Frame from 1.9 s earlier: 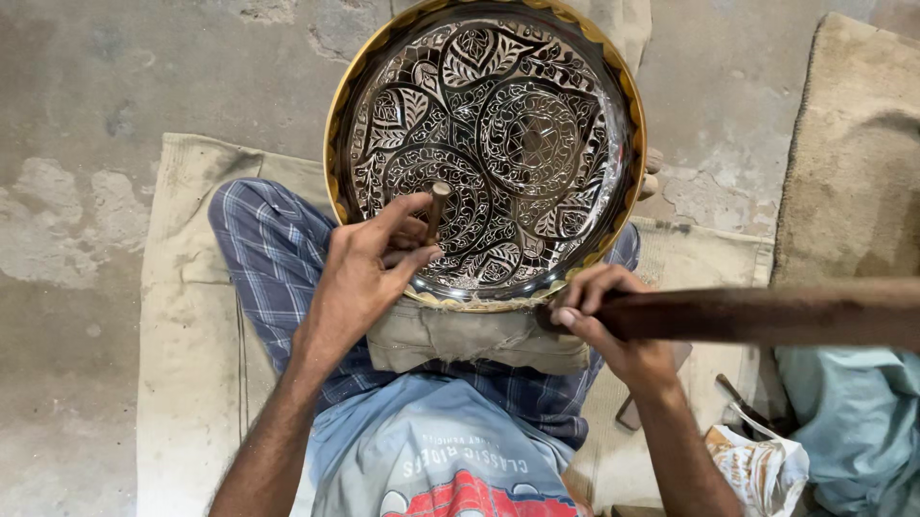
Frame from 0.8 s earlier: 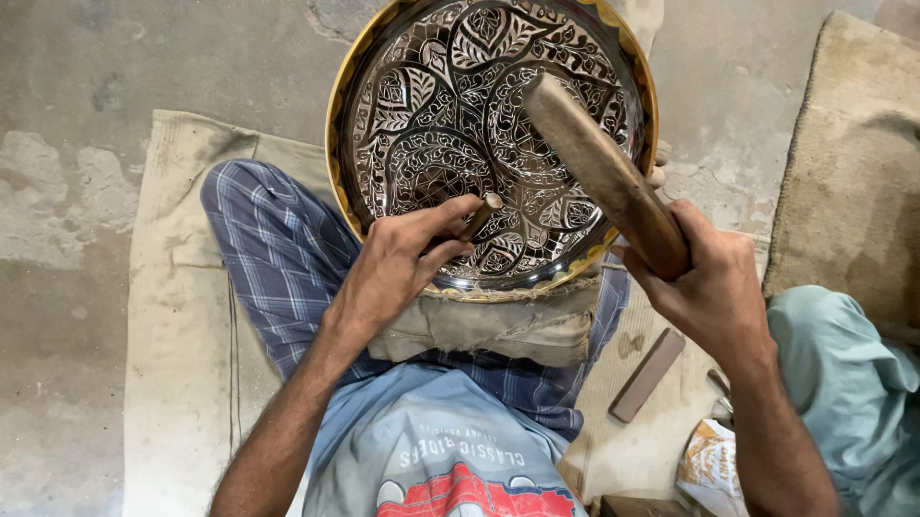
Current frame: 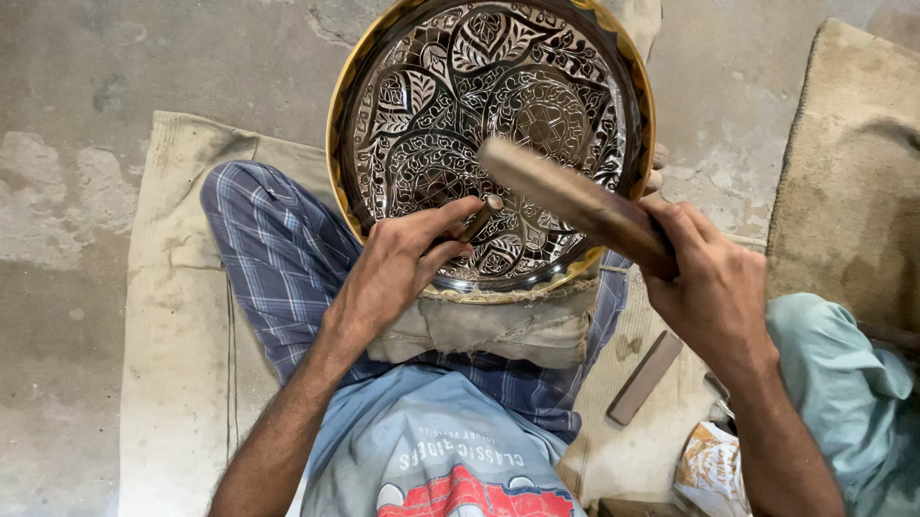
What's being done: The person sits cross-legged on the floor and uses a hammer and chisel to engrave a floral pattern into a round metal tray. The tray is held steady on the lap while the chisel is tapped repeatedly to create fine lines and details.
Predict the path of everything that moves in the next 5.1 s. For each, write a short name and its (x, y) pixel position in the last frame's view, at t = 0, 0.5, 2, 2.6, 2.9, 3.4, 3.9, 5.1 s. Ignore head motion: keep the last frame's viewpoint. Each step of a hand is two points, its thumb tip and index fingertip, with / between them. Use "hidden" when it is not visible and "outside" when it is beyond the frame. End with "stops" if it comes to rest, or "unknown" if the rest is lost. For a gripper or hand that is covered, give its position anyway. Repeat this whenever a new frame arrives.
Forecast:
wooden mallet stick: (592, 210) (606, 197) (588, 225) (598, 215) (622, 183) (603, 208) stops
left hand: (468, 249)/(482, 198) (468, 247)/(485, 197) (465, 252)/(478, 196) (465, 252)/(475, 196) (463, 249)/(469, 193) stops
right hand: (647, 257)/(649, 206) (632, 267)/(642, 204) (641, 269)/(636, 224) (651, 264)/(652, 206) (649, 250)/(662, 189) (666, 254)/(659, 196) (662, 261)/(654, 206) (659, 255)/(646, 186)

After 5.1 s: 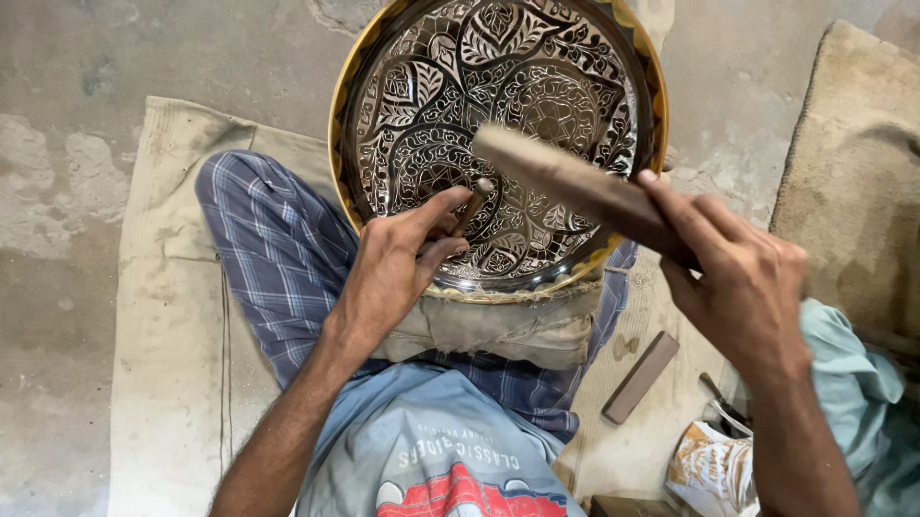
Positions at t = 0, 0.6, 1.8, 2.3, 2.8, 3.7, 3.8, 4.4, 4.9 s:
wooden mallet stick: (604, 203) (617, 185) (607, 218) (621, 182) (650, 145) (615, 216) (607, 189) (633, 153) (637, 143)
right hand: (662, 253)/(652, 184) (648, 256)/(660, 179) (656, 276)/(635, 197) (655, 262)/(652, 186) (665, 239)/(696, 163) (658, 262)/(630, 196) (668, 244)/(655, 170) (658, 248)/(677, 166) (659, 237)/(675, 159)

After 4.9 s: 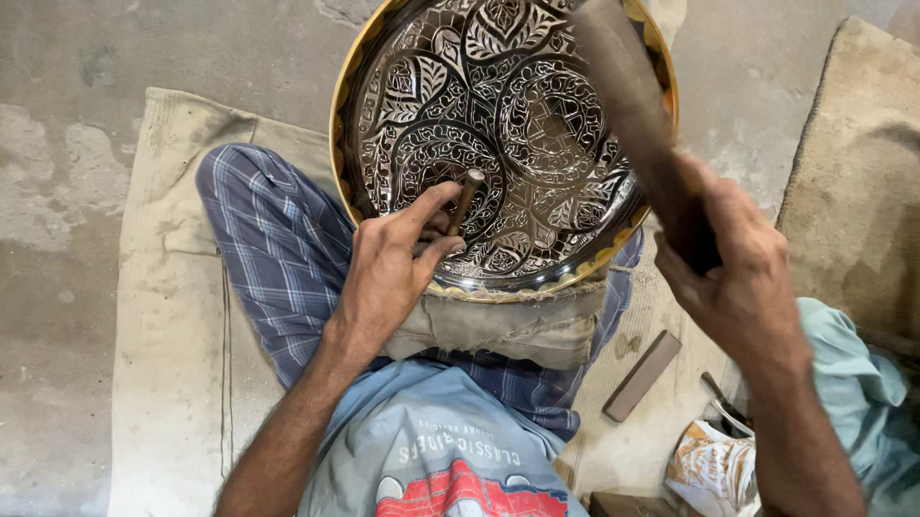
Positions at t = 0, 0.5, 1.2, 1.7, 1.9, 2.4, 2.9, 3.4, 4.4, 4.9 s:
wooden mallet stick: (647, 138) (611, 180) (614, 208) (608, 213) (635, 153) (614, 173) (647, 138) (612, 170) (606, 215) (602, 217)
right hand: (667, 235)/(685, 155) (674, 238)/(667, 165) (660, 256)/(637, 189) (658, 256)/(637, 190) (668, 243)/(679, 162) (655, 247)/(649, 187) (669, 233)/(694, 149) (666, 231)/(663, 154) (668, 262)/(637, 192) (656, 270)/(627, 194)

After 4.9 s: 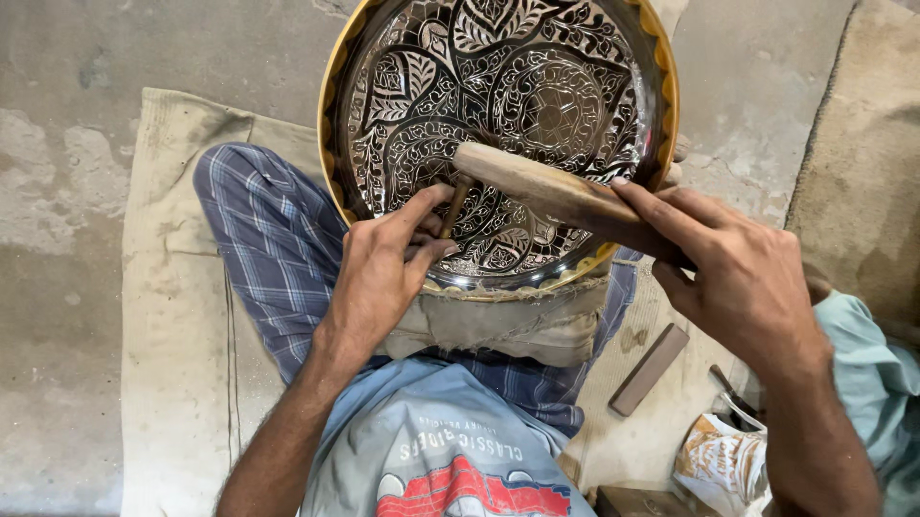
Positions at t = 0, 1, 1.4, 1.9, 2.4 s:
wooden mallet stick: (601, 213) (618, 155) (605, 214) (597, 208) (619, 153)
right hand: (657, 266)/(625, 188) (664, 241)/(668, 150) (656, 265)/(627, 192) (643, 265)/(622, 199) (657, 246)/(658, 159)

